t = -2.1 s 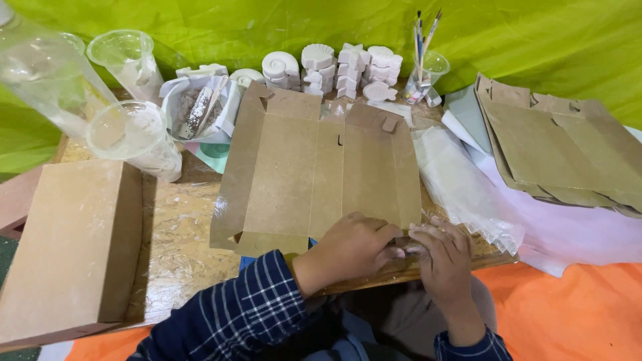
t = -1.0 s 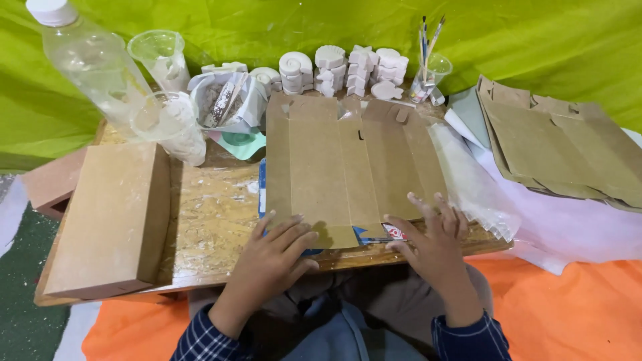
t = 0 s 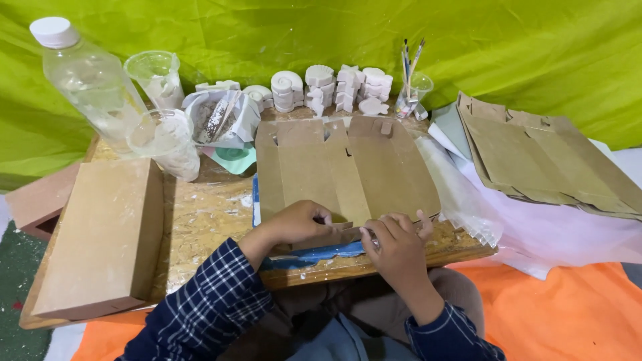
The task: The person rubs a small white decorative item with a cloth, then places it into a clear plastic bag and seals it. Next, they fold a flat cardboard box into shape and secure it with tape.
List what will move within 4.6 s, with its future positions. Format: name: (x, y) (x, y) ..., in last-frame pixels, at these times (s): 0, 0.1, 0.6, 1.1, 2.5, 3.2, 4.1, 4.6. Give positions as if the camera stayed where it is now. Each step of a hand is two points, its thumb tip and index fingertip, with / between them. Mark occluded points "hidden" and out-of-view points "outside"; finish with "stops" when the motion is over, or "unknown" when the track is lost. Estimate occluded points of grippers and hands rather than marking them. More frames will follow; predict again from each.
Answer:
left hand: (331, 229)/(331, 235) (338, 235)/(334, 239) (340, 235)/(334, 241) (340, 238)/(329, 246) (319, 236)/(323, 243) (283, 260)/(282, 261) (322, 258)/(325, 243) (308, 265)/(303, 243)
right hand: (360, 230)/(364, 228) (359, 230)/(363, 228) (359, 233)/(365, 237) (354, 235)/(361, 239) (343, 234)/(338, 245) (325, 248)/(316, 240) (334, 247)/(323, 239) (335, 249)/(323, 245)

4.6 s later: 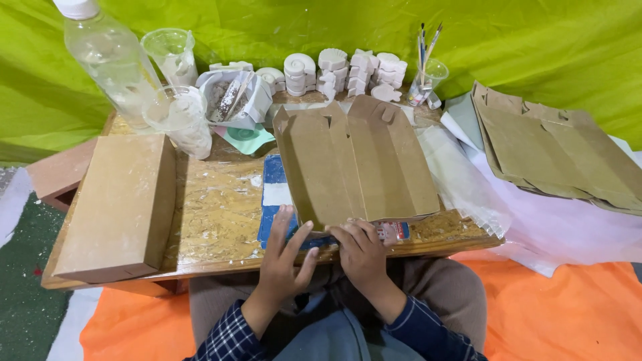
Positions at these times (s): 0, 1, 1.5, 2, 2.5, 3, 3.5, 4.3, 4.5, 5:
brown cardboard folding box: (353, 162) (349, 160) (323, 142) (327, 149) stops
left hand: (315, 247)/(311, 224) (305, 175)/(321, 185) (338, 180)/(350, 167) (382, 236)/(379, 205) (379, 204)/(370, 211) (377, 200)/(365, 208) (372, 195)/(370, 197) (373, 200)/(370, 203) (368, 200)/(365, 203) (358, 191)/(360, 191)
right hand: (341, 233)/(330, 228) (444, 150)/(438, 157) (410, 118)/(408, 104) (403, 132)/(398, 127) (406, 136)/(400, 130) (416, 198)/(409, 198) (395, 205)/(399, 202) (393, 203)/(391, 203) (402, 198)/(395, 200) (390, 198)/(384, 200)

